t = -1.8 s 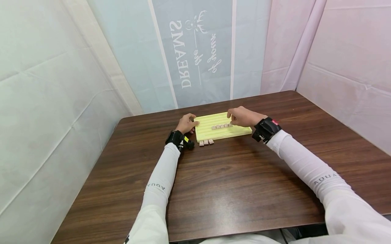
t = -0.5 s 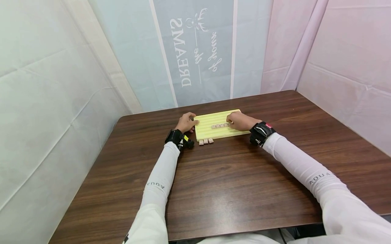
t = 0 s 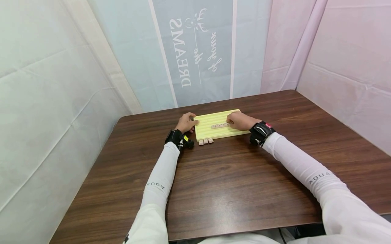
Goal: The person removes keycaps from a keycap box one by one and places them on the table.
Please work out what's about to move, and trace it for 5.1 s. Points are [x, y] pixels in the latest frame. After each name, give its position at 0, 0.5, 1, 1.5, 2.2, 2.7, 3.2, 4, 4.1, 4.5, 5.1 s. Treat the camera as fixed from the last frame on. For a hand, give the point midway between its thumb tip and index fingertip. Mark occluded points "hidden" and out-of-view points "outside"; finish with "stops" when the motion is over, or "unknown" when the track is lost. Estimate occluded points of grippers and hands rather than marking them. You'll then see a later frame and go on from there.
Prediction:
small beige keycap: [230, 125] [230, 125] [230, 125] [231, 123] [234, 121] [235, 120] [235, 120] [229, 124] [227, 125] [223, 129] [218, 134]
right hand: [234, 125] [234, 125] [237, 122] [236, 123] [236, 121] [238, 120] [238, 120] [232, 126] [232, 127] [226, 131] [221, 136]

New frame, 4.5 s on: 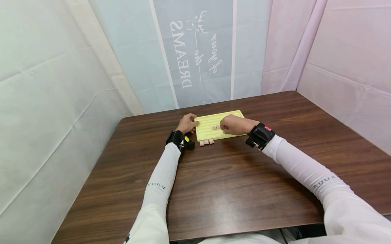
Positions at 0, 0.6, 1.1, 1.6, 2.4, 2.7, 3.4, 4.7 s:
small beige keycap: [223, 130] [219, 135] [217, 138] stops
right hand: [226, 132] [221, 137] [219, 139] [218, 139] [217, 140] [217, 141] [218, 140] [230, 130]

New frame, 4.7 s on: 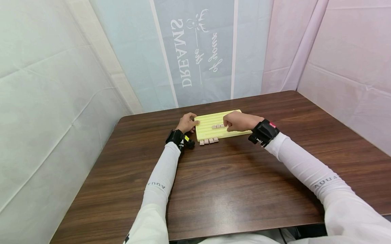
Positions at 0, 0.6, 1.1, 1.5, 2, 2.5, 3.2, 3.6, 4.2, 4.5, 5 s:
right hand: [230, 129] [236, 128] [235, 123] [233, 121] [230, 122] [228, 123] [228, 124] [228, 125] stops

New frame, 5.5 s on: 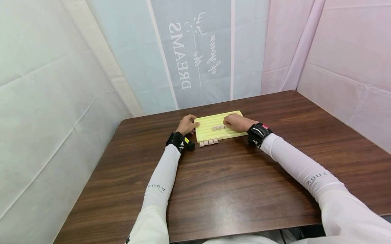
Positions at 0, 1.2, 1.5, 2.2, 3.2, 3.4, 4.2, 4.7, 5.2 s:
small beige keycap: [226, 126] [226, 126] [227, 125] [228, 123] [224, 126] [223, 129] [219, 136] stops
right hand: [229, 127] [232, 125] [232, 125] [230, 121] [227, 126] [226, 129] [222, 137] stops

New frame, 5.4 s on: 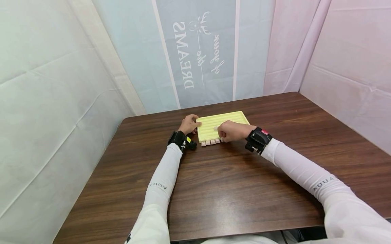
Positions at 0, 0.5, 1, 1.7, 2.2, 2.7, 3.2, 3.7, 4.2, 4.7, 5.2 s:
right hand: [225, 139] [225, 140] [225, 140] [224, 139] [224, 140] [225, 137] [229, 131] [232, 126] [233, 122] [231, 121] [229, 122]

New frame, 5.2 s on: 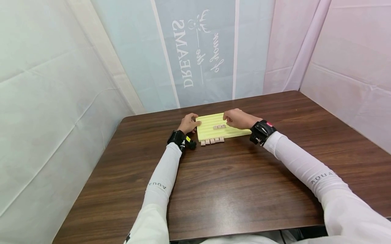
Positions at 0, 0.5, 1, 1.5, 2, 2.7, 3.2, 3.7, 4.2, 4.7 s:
right hand: [228, 121] [226, 124] [226, 125] [226, 126] [224, 125] [224, 127] stops

